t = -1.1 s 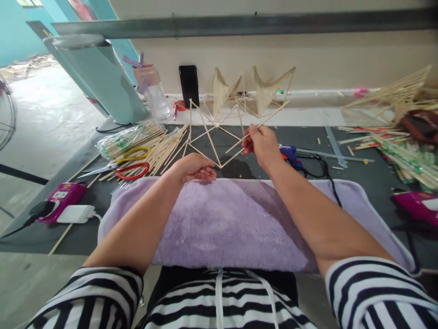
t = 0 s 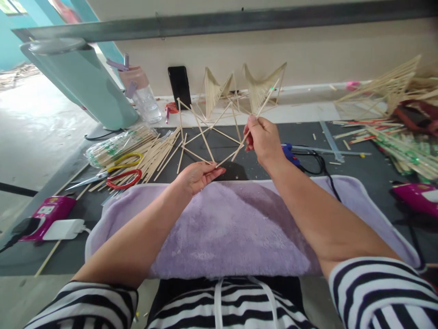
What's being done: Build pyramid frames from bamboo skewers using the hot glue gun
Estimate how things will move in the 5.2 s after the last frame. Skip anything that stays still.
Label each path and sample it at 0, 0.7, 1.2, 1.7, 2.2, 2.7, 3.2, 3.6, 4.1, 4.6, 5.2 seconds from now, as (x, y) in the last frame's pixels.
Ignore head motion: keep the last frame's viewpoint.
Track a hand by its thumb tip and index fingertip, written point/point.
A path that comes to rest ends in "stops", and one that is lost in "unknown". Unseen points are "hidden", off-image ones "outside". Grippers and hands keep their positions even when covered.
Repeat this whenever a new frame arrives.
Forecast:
single bamboo skewer: (255, 121) (252, 126) (250, 127) (247, 128) (245, 128) (244, 129) (244, 130) (244, 130) (245, 128) (258, 143) (254, 158)
right hand: (250, 113)/(240, 125) (249, 113)/(243, 128) (245, 116)/(242, 133) (238, 122)/(237, 138) (237, 123)/(236, 140) (235, 125)/(235, 141) (236, 124)/(235, 141) (236, 124)/(236, 140) (239, 121)/(239, 138) (253, 142)/(257, 150) (253, 151)/(258, 160)

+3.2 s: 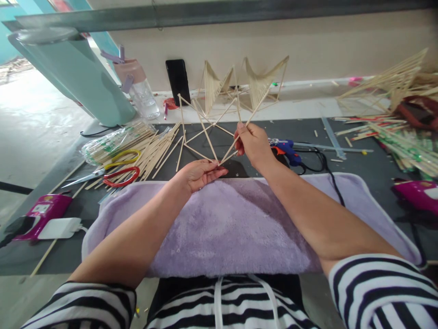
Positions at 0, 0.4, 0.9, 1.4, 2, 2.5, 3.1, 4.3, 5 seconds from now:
open bamboo skewer pyramid frame: (210, 130) (210, 130) (209, 130) (208, 129) (208, 130) (207, 129) (206, 126) (217, 136) (216, 139)
single bamboo skewer: (246, 124) (246, 125) (248, 123) (265, 137) (260, 153) (262, 193) hidden (271, 188) (271, 188)
left hand: (217, 163)/(220, 163) (217, 164)/(219, 163) (216, 164)/(219, 164) (215, 164)/(216, 163) (215, 163)/(216, 163) (216, 163)/(217, 165) (217, 167)/(221, 166) (194, 148)/(198, 149) (197, 145)/(190, 138)
right hand: (236, 120)/(236, 137) (237, 119)/(236, 136) (241, 117)/(239, 134) (254, 138)/(258, 147) (255, 148)/(259, 157) (256, 183)/(271, 192) (214, 163)/(214, 165) (236, 166)/(237, 166) (217, 152)/(215, 145)

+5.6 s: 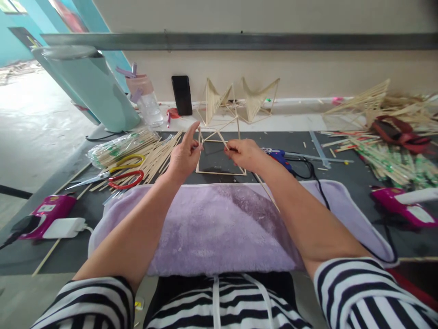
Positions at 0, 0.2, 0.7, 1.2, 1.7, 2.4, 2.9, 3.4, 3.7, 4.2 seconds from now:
left hand: (199, 149)/(198, 124) (199, 148)/(200, 125) (205, 143)/(210, 130) (212, 135)/(214, 132) stops

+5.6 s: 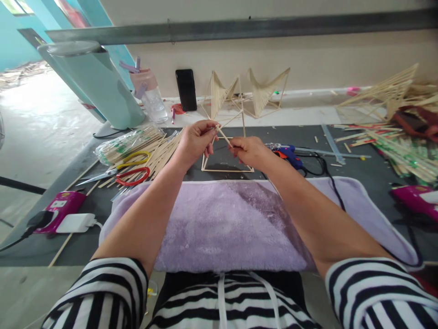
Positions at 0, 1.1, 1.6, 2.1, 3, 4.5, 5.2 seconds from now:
blue hot glue gun: (287, 155) (287, 155) (287, 155) (287, 155) (287, 155) (290, 152) (294, 104)
right hand: (232, 150)/(231, 154) (233, 149)/(230, 152) (235, 149)/(229, 152) (235, 150)/(229, 151) (234, 149)/(229, 151) (290, 147)/(292, 150) (271, 130)/(270, 116)

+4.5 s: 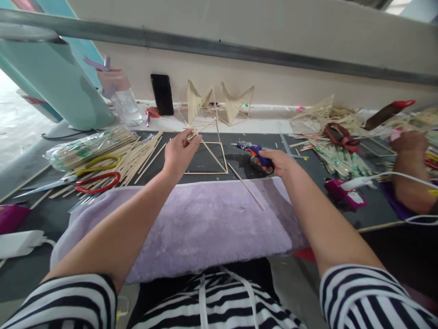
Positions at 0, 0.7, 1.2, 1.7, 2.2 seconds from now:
blue hot glue gun: (256, 156) (251, 116) (231, 127) (222, 136) (220, 139)
right hand: (256, 152)/(258, 155) (238, 137)/(237, 125) (222, 143)/(225, 135) (214, 149)/(219, 142) (212, 149)/(222, 145)

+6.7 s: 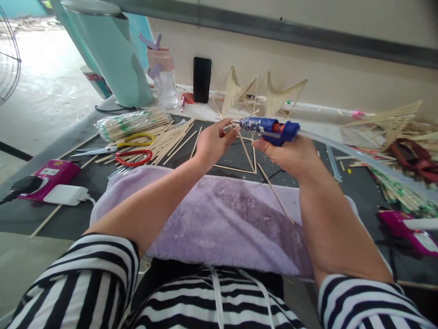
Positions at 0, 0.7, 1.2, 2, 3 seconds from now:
blue hot glue gun: hidden (274, 127) (274, 127) (273, 128) (266, 132)

